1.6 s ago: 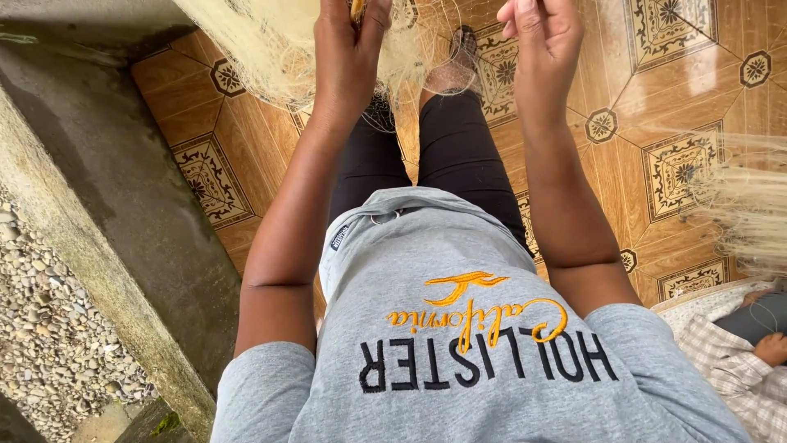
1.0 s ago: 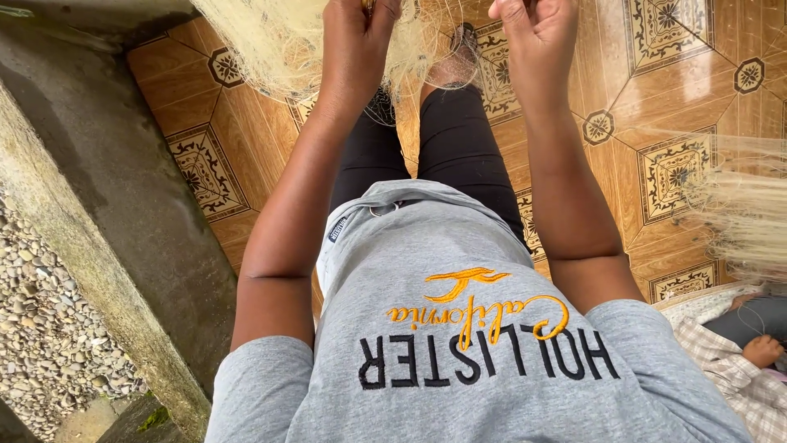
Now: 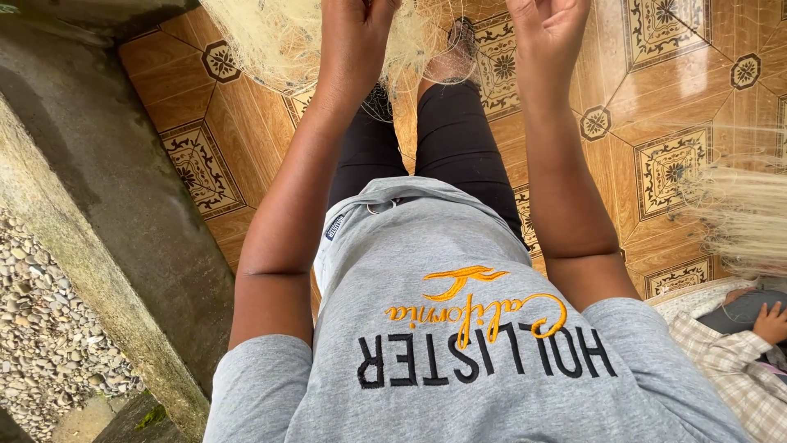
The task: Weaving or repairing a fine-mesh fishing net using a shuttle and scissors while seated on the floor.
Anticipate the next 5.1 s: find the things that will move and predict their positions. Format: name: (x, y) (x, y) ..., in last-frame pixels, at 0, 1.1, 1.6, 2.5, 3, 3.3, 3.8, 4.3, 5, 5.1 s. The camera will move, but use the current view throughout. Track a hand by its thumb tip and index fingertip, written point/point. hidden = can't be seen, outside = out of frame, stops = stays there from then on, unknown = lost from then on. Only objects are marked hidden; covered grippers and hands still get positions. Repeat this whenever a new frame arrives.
left hand: outside/(388, 8) outside/(391, 13) outside/(400, 9) outside/(394, 12) outside/(396, 4) outside outside/(395, 5) outside/(391, 1) outside outside
right hand: outside (618, 5)/outside (605, 27)/(617, 26) (507, 45)/outside (506, 43)/(527, 14) (510, 44)/(540, 1) (507, 27)/(512, 9) (527, 28)/(533, 12) (480, 41)/(490, 34) (480, 45)/(489, 41)

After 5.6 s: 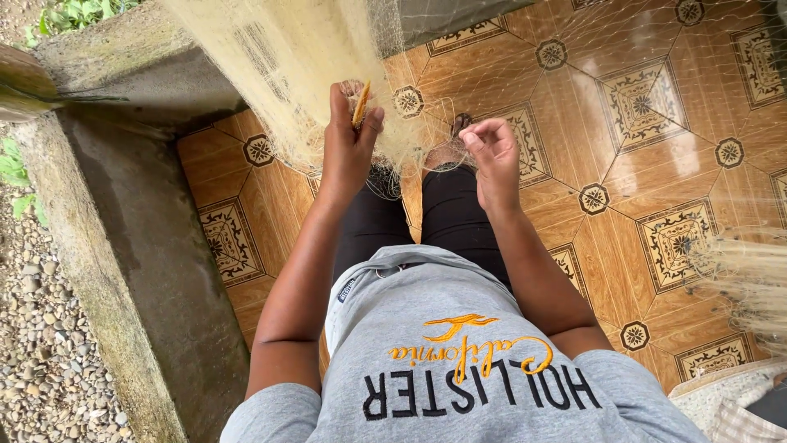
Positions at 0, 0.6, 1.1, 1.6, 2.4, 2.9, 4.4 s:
yellow netting shuttle: (360, 107) (344, 111) (344, 95) (344, 128) (421, 167) (482, 145) (468, 154)
pale fine-mesh fishing net: (393, 92) (379, 88) (378, 107) (380, 111) (392, 100) (468, 101) (486, 175)
left hand: (379, 112)/(358, 90) (363, 112)/(336, 91) (361, 99)/(338, 84) (355, 120)/(328, 89) (410, 176)/(420, 168) (488, 145)/(481, 126) (492, 159)/(488, 162)
right hand: (467, 141)/(478, 131) (456, 142)/(456, 121) (451, 160)/(450, 148) (473, 148)/(473, 142) (483, 155)/(482, 152) (483, 178)/(485, 176) (529, 185)/(513, 178)

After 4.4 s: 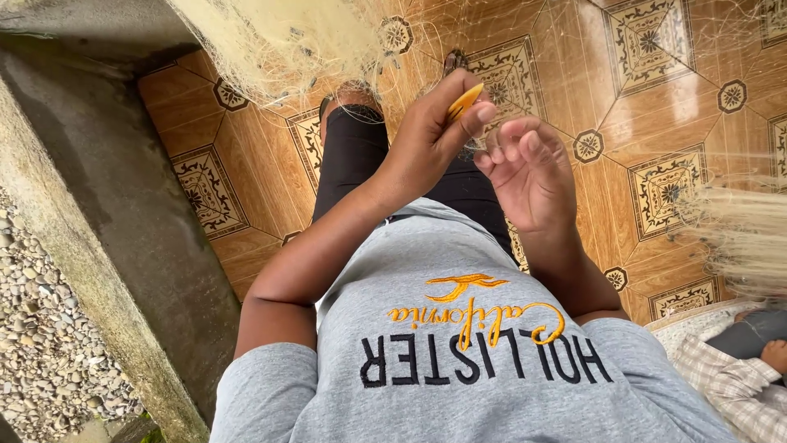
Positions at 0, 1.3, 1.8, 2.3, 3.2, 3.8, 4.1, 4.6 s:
yellow netting shuttle: (462, 103) (457, 78) (459, 81) (463, 85) (376, 123) (462, 175) (459, 161) (498, 167)
pale fine-mesh fishing net: (482, 129) (488, 117) (486, 123) (490, 120) (461, 118) (472, 105) stops
left hand: (491, 110)/(486, 113) (483, 93)/(477, 93) (483, 96)/(478, 94) (486, 100)/(481, 99) (402, 123)/(384, 81) (448, 180)/(459, 166) (450, 166)/(453, 154) (472, 168)/(492, 159)
right hand: (531, 140)/(512, 131) (517, 139)/(512, 100) (506, 150)/(505, 132) (496, 149)/(509, 131) (504, 160)/(508, 154) (502, 158)/(508, 154) (495, 165)/(502, 160) (487, 172)/(497, 169)

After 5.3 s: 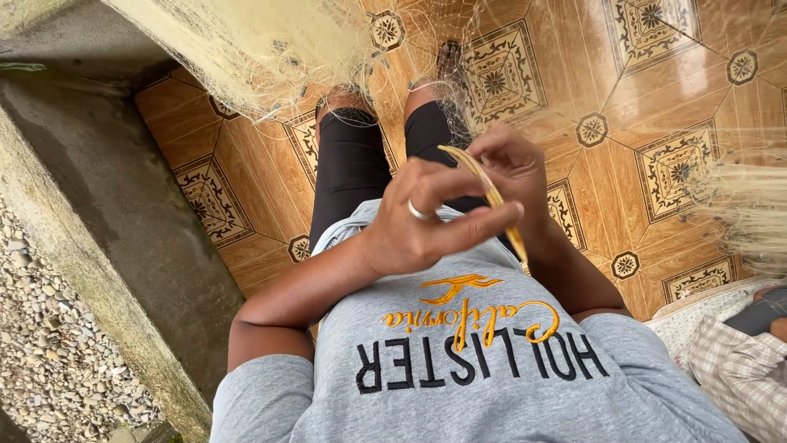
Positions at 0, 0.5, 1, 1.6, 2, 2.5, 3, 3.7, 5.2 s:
yellow netting shuttle: (492, 197) (459, 247) (456, 254) (425, 238) (390, 208) (429, 199) (446, 203) (420, 86) (409, 137)
pale fine-mesh fishing net: (457, 101) (450, 106) (446, 112) (449, 116) (447, 116) (443, 115) (454, 107) (458, 93) (455, 117)
left hand: (498, 208)/(519, 210) (464, 276)/(480, 280) (464, 301)/(483, 277) (441, 277)/(442, 252) (411, 213)/(417, 194) (438, 199)/(437, 189) (442, 199)/(439, 197) (441, 95)/(436, 98) (434, 130)/(425, 141)
right hand: (466, 173)/(473, 163) (467, 162)/(463, 161) (475, 156)/(464, 159) (485, 152)/(474, 156) (487, 153)/(475, 164) (490, 155)/(461, 150) (523, 112)/(481, 107) (479, 127)/(470, 109) (493, 106)/(492, 105)

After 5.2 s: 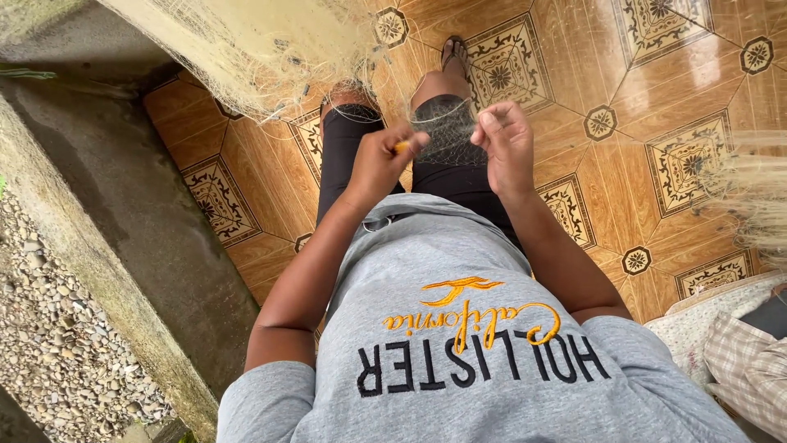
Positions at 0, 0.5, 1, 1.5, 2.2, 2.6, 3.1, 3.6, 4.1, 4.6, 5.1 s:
yellow netting shuttle: (401, 148) (368, 119) (370, 114) (363, 129) (357, 115) (356, 125) (366, 133) (428, 129) (432, 130) (421, 150) (426, 147)
pale fine-mesh fishing net: (448, 126) (440, 122) (438, 123) (430, 120) (426, 110) (431, 105) (463, 85) (462, 83) (462, 86) (465, 89) (456, 92)
left hand: (425, 141)/(417, 151) (389, 105)/(394, 136) (390, 101)/(396, 133) (386, 117)/(388, 149) (381, 106)/(382, 130) (377, 113)/(357, 80) (371, 130)/(380, 103) (414, 134)/(429, 123) (426, 136)/(435, 121) (452, 146)/(457, 134) (454, 151)/(458, 138)
right hand: (486, 113)/(486, 112) (477, 118)/(485, 116) (479, 114)/(472, 96) (459, 121)/(453, 96) (452, 122)/(448, 116) (455, 132)/(457, 123) (459, 123)/(456, 119) (456, 125)/(453, 120) (452, 130)/(450, 123) (445, 145)/(445, 141) (439, 153)/(444, 148)

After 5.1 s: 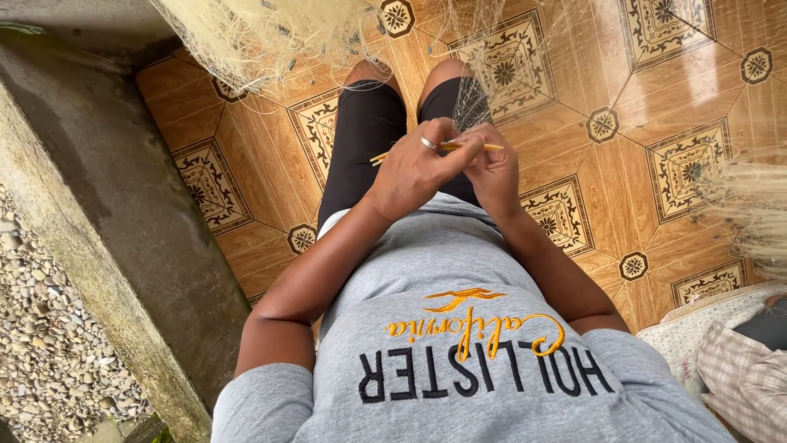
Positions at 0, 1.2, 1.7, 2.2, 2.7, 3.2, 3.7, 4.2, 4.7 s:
yellow netting shuttle: (440, 146) (467, 188) (467, 189) (428, 156) (437, 133) (470, 118) (458, 118) (443, 128) (436, 129)
pale fine-mesh fishing net: (472, 92) (486, 84) (490, 85) (491, 86) (489, 87) (500, 93) (487, 92) (480, 99) (475, 100)
left hand: (468, 152)/(473, 140) (472, 215)/(482, 213) (473, 212)/(481, 205) (417, 161)/(444, 157) (448, 134)/(459, 113) (491, 120)/(499, 78) (479, 121)/(481, 126) (458, 116)/(464, 124) (449, 118)/(456, 127)
right hand: (452, 153)/(456, 148) (494, 133)/(474, 117) (500, 127)/(486, 120) (494, 126)/(487, 121) (497, 135)/(488, 119) (516, 151)/(508, 138) (511, 148)/(503, 132) (494, 136)/(494, 121) (492, 136)/(488, 123)

